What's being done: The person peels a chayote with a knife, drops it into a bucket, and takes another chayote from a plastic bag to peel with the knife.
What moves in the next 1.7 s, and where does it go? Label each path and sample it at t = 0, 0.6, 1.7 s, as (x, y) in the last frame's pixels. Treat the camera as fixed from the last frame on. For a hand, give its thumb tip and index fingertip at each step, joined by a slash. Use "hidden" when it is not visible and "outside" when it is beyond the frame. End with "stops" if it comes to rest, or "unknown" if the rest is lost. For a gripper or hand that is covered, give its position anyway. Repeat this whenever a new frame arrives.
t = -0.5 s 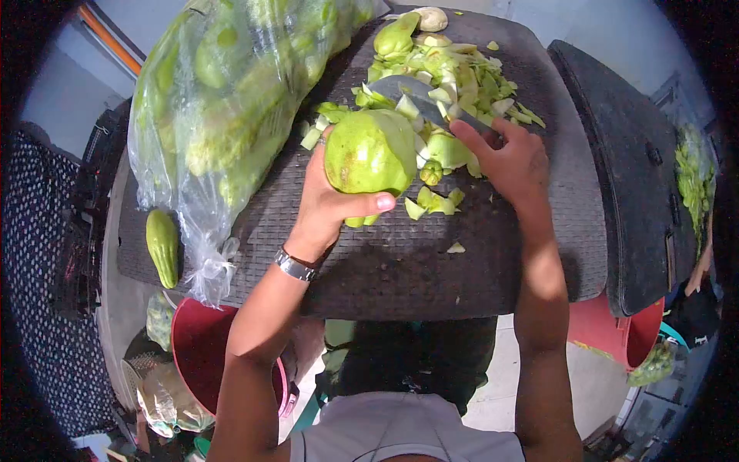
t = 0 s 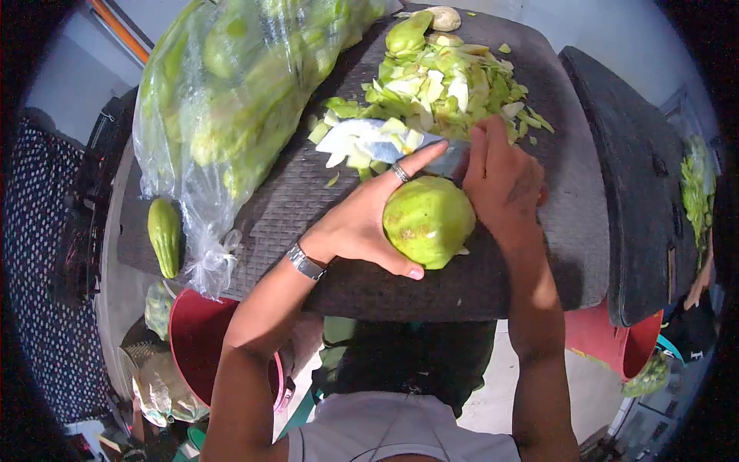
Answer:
partly peeled green chayote: (428, 222) (384, 161) (384, 156)
wide-bladed knife: (413, 147) (465, 115) (458, 122)
left hand: (420, 281)/(441, 150) (397, 211)/(365, 93) (402, 207)/(364, 95)
right hand: (475, 133)/(483, 132) (523, 120)/(526, 120) (517, 119)/(518, 115)

